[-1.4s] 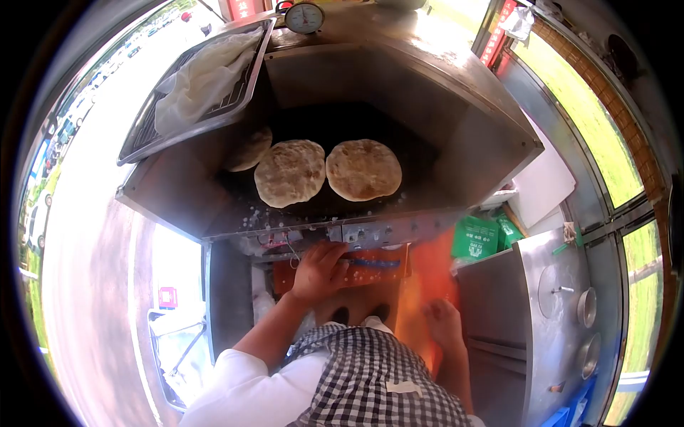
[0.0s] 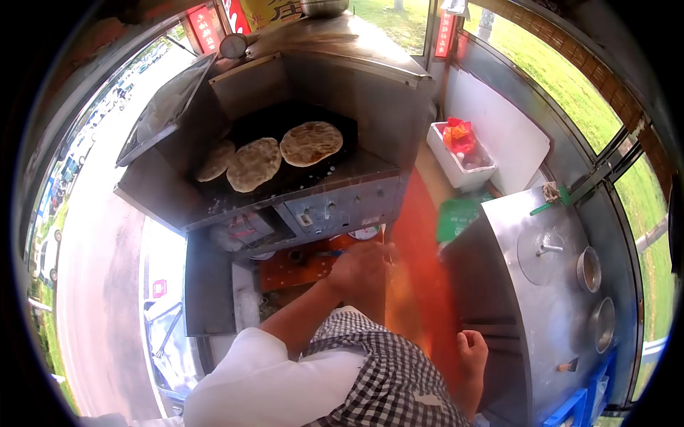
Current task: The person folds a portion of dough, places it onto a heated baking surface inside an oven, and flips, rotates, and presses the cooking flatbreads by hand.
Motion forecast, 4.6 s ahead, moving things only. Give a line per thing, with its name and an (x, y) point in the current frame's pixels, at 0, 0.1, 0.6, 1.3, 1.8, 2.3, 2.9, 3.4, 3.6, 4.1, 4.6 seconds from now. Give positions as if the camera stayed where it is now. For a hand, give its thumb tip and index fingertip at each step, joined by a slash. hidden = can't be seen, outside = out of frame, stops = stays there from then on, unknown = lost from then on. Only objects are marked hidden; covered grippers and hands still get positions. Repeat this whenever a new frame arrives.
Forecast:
round browned flatbread: (311, 143) (311, 143) (311, 143) (311, 143) (311, 143) (320, 124) (320, 124) (318, 116) stops
large round flatbread: (254, 164) (254, 164) (254, 164) (254, 164) (267, 162) (271, 156) (271, 156) (275, 146) (275, 145) (284, 145) (276, 126)
round pale flatbread: (215, 160) (215, 160) (216, 163) (221, 164) (221, 164) (221, 164) (221, 164) (221, 164) (221, 164) (221, 164) (241, 167)
left hand: (386, 268)/(392, 248) (356, 237)/(358, 218) (228, 179)/(218, 172) (243, 176)/(239, 165) (252, 179)/(252, 166) (317, 149)/(317, 138) (314, 153)/(315, 145) (308, 167)/(310, 155) (296, 179)/(294, 165) (297, 182)/(292, 169) (270, 176)/(265, 163)
right hand: (461, 335)/(463, 335) (459, 330)/(461, 331) (389, 268)/(395, 270) (369, 265)/(374, 266) (377, 271)/(384, 272) (386, 276)/(392, 278) (391, 287)/(397, 289) (398, 297)/(404, 299) (405, 301)/(410, 302) (420, 308)/(425, 309) (422, 311)/(426, 312)

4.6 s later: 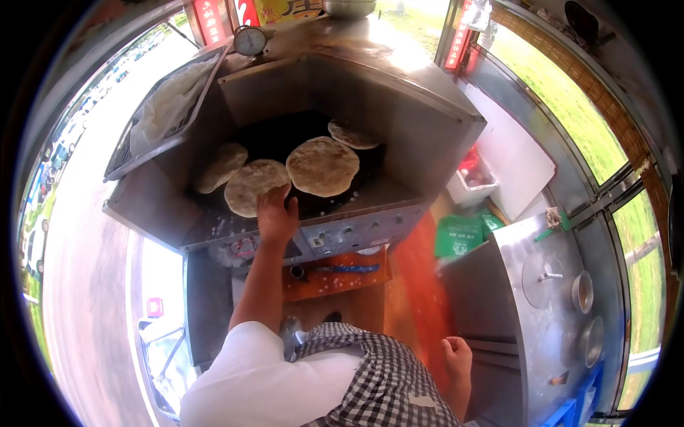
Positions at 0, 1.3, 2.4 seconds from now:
round pale flatbread: (220, 168) (226, 172) (232, 176)
left hand: (293, 201)/(288, 185) (229, 191)/(230, 189) (243, 199)/(244, 192)
right hand: (444, 341)/(447, 341) (418, 327)/(422, 327) (420, 326)/(424, 326)

